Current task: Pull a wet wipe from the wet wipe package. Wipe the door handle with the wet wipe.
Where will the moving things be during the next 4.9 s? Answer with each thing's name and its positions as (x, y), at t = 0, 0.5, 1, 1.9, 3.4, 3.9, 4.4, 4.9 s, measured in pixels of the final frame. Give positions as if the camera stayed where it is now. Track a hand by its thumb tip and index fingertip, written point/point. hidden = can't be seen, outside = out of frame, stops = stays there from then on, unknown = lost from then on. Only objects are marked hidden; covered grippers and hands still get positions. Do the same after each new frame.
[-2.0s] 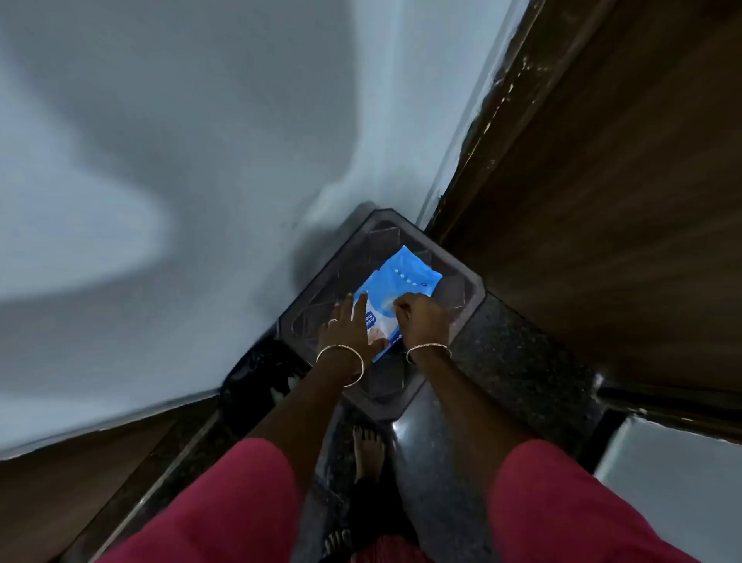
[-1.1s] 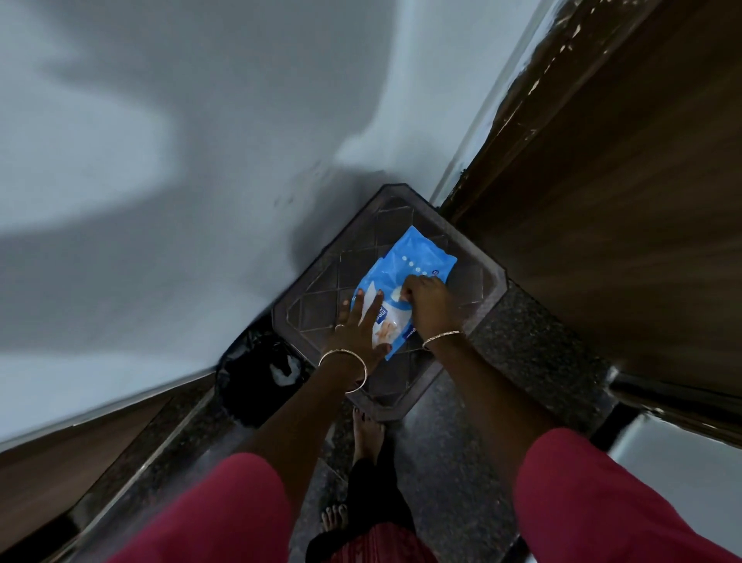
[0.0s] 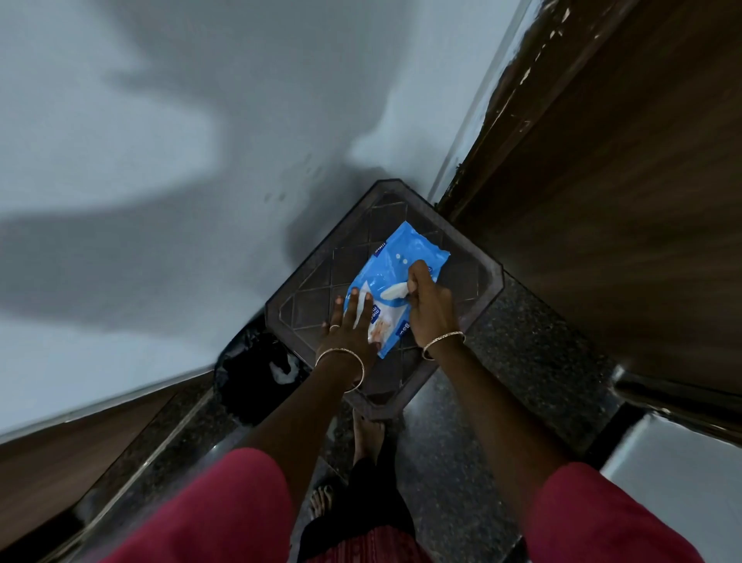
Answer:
white wet wipe: (395, 290) (393, 280) (385, 285) (398, 280) outside outside outside outside
left hand: (381, 341)/(366, 292) (380, 339)/(368, 293) (387, 305)/(380, 308) (385, 298)/(387, 297) (610, 145)/(636, 145) outside outside outside
right hand: (408, 284)/(410, 271) (424, 278)/(424, 279) (409, 289)/(410, 294) (418, 285)/(419, 288) outside unknown

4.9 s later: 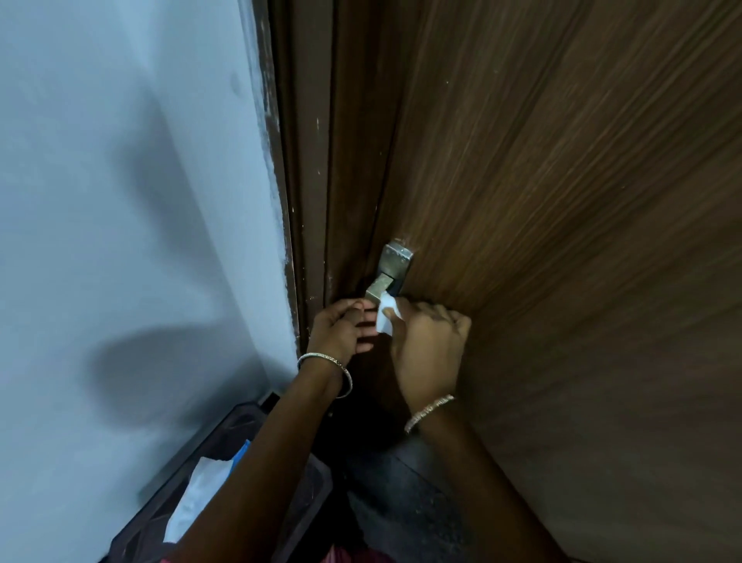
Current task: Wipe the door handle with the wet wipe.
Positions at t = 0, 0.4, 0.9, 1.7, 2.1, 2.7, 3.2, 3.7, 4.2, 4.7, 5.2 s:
white wet wipe: (387, 312) (418, 336) (380, 317) (384, 314) (382, 239) (381, 237) (375, 239) (400, 276) (381, 262) (383, 275) (392, 283)
left hand: (361, 307)/(373, 305) (369, 302)/(375, 301) (361, 304)/(372, 300) (371, 307)/(386, 305) (381, 313)/(394, 309) (382, 324)/(392, 315) (380, 333)/(393, 313) (375, 303)/(389, 312) (349, 314)/(364, 306) stops
right hand: (393, 311)/(395, 310) (433, 343)/(431, 336) (394, 307)/(400, 313) (401, 304)/(398, 298) (391, 252)/(386, 226) (390, 262)/(384, 236) (382, 253)/(378, 242) (412, 278)/(412, 267) (377, 289)/(373, 272) (383, 306)/(374, 293) (394, 321)/(383, 293)

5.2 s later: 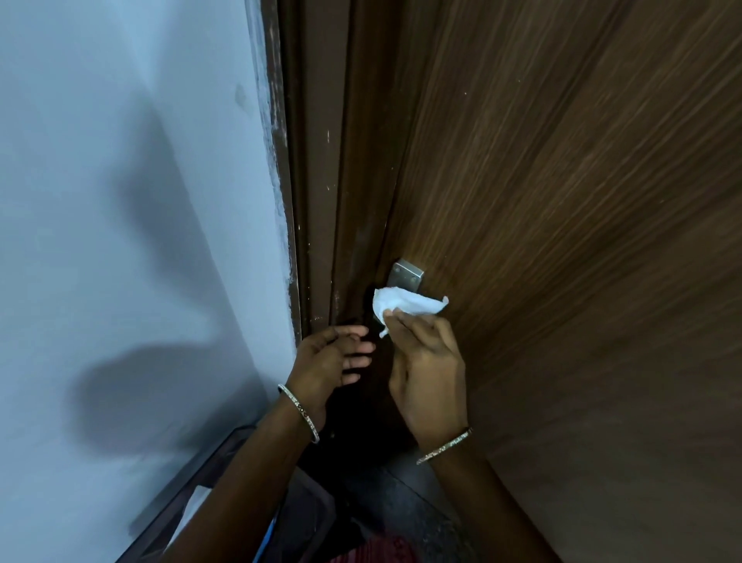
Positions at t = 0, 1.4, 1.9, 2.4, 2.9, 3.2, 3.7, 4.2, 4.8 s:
white wet wipe: (402, 303) (394, 297) (398, 302) (417, 319) (392, 263) (383, 285) (387, 270) (412, 304) (418, 326)
left hand: (355, 338)/(369, 329) (355, 336)/(369, 325) (355, 335)/(372, 321) (360, 331)/(376, 319) (369, 340)/(382, 322) (368, 344)/(383, 323) (376, 354)/(390, 318) (376, 361)/(387, 320) (370, 360)/(385, 320)
right hand: (405, 343)/(393, 314) (382, 343)/(372, 313) (389, 337)/(373, 314) (406, 335)/(394, 314) (402, 282)/(394, 262) (394, 308)/(389, 293) (395, 310)/(389, 281) (430, 327)/(409, 300) (443, 358)/(420, 337)

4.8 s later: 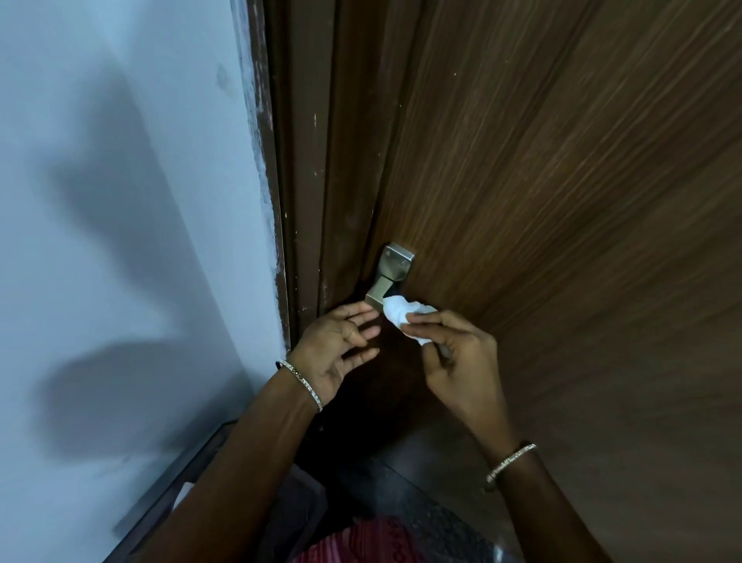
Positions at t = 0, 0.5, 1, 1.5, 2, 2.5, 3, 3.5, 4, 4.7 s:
white wet wipe: (406, 313) (372, 292) (389, 305) (391, 296) (377, 290) (443, 328) (421, 333) (411, 332) (386, 332) (379, 298)
left hand: (359, 348)/(374, 309) (349, 336)/(364, 311) (345, 333)/(362, 312) (357, 330)/(373, 310) (368, 352)/(385, 316) (359, 312)/(365, 309) (367, 332)/(404, 300) (357, 348)/(396, 302) (355, 344)/(398, 303) (350, 345)/(391, 299)
right hand: (431, 344)/(408, 324) (371, 305)/(371, 287) (384, 315)/(388, 299) (386, 309)/(391, 306) (379, 300)/(381, 301) (426, 326)/(434, 322) (446, 327)/(416, 319) (431, 320)/(387, 310) (381, 325)/(376, 313) (404, 311)/(404, 302)

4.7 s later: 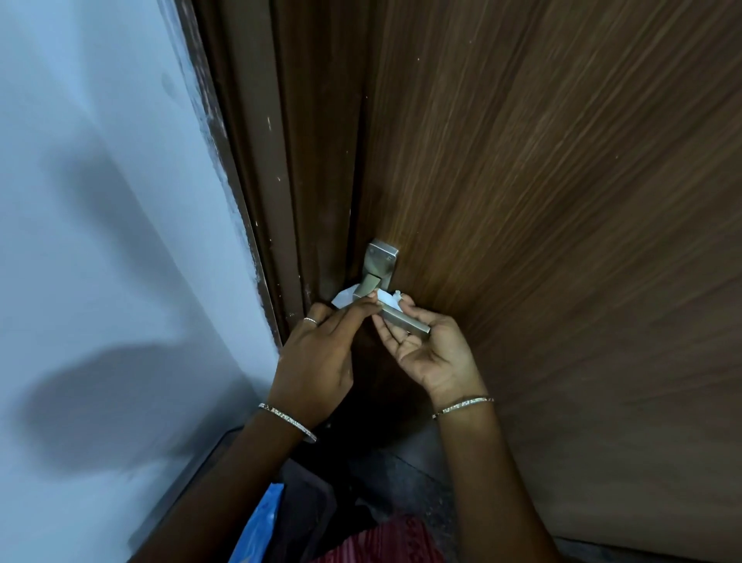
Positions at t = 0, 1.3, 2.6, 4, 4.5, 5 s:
white wet wipe: (366, 298) (371, 295) (356, 294) (353, 302) (383, 323) (355, 276)
left hand: (338, 350)/(376, 299) (365, 299)/(369, 295) (364, 301)/(357, 291) (347, 307)/(350, 299) (353, 310)/(364, 304) (351, 290)/(351, 274)
right hand: (393, 309)/(392, 300) (407, 333)/(400, 312) (410, 328)/(403, 309) stops

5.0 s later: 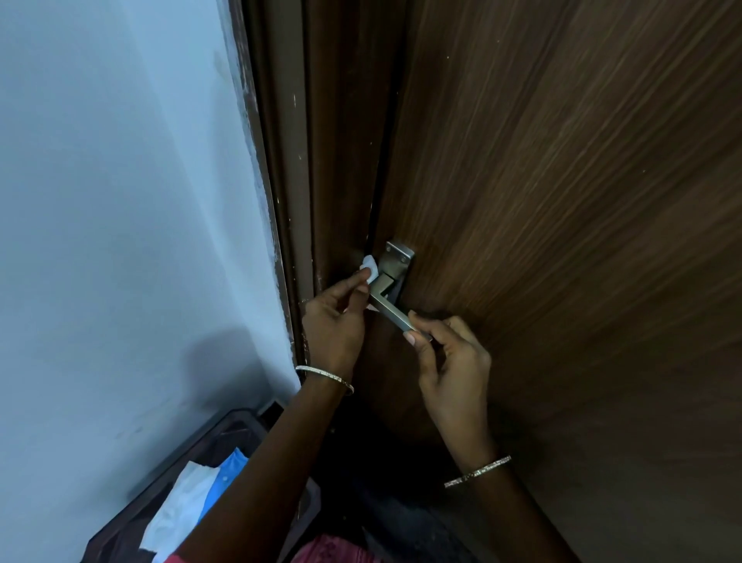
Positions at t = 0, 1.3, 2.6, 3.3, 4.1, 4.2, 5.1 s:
white wet wipe: (369, 272) (383, 227) (373, 252) (396, 253) (365, 243) stops
left hand: (362, 284)/(366, 269) (372, 245)/(385, 226) (345, 261)/(378, 254) (419, 298)/(425, 263) (365, 264)/(381, 250) (360, 266)/(379, 259) (378, 261)/(378, 242)
right hand: (414, 332)/(412, 311) (414, 332)/(409, 317) (413, 332)/(410, 314) (401, 364)/(405, 331) (397, 349)/(398, 343) (395, 353)/(395, 346) (415, 339)/(412, 328)

